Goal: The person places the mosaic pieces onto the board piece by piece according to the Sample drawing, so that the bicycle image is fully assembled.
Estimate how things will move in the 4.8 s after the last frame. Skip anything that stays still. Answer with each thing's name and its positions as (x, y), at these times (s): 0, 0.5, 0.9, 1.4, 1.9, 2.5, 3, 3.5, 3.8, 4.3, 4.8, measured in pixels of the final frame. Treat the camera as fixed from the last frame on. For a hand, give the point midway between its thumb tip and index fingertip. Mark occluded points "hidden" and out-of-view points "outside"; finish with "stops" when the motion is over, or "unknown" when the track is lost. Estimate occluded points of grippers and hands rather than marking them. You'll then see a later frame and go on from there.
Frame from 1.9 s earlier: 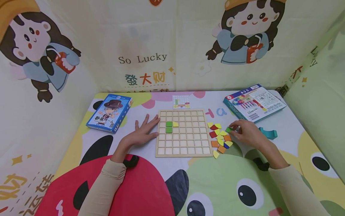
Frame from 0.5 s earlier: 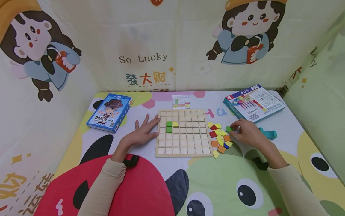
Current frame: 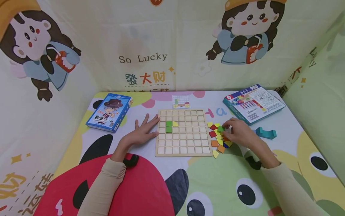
green square tile: (220, 129) (208, 131) (200, 131) (190, 133) (181, 134) (172, 136) (169, 136) stops
right hand: (223, 132) (210, 134) (201, 135) (191, 136) (182, 137) (172, 138) (169, 138) (168, 138) (168, 139) (168, 139) (171, 139)

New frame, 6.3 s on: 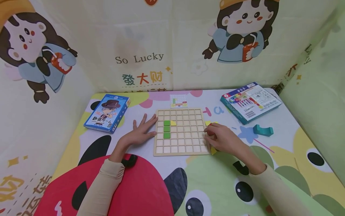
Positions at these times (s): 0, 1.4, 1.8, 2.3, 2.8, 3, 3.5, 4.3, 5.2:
right hand: (205, 138) (229, 146) (229, 146) (229, 145) stops

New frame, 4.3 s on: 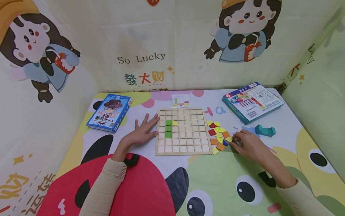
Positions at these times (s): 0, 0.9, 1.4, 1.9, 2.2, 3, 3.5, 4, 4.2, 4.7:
yellow square tile: (229, 139) (228, 139) (217, 138) (204, 139) (197, 139) (178, 139) (169, 140) (163, 141) stops
right hand: (232, 144) (231, 143) (221, 142) (207, 142) (199, 143) (180, 142) (170, 143) (164, 143) stops

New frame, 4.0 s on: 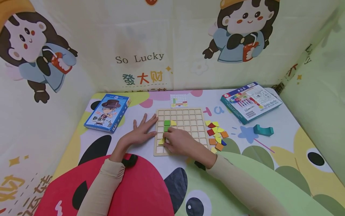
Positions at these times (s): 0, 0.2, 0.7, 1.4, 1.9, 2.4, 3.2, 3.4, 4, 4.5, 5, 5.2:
right hand: (163, 144) (161, 144) (161, 145) (161, 145) (167, 145) (182, 145) (207, 145) (211, 147) (213, 154) (213, 156) (214, 158) (214, 159)

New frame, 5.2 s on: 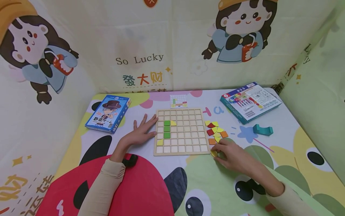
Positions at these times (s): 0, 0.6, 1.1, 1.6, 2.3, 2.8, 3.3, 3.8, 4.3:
yellow quarter-circle tile: (214, 154) (215, 155) (215, 155) (215, 154) (210, 153) (200, 152) (192, 151) (184, 151) (177, 151)
right hand: (213, 158) (216, 160) (217, 160) (217, 160) (213, 157) (203, 156) (194, 155) (186, 155) (179, 155)

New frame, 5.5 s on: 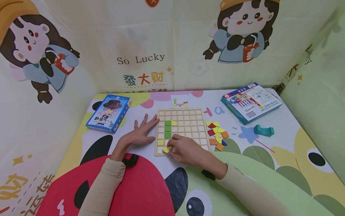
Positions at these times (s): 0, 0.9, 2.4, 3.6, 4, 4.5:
right hand: (166, 154) (163, 154) (167, 153) (194, 150) (202, 145) (216, 135)

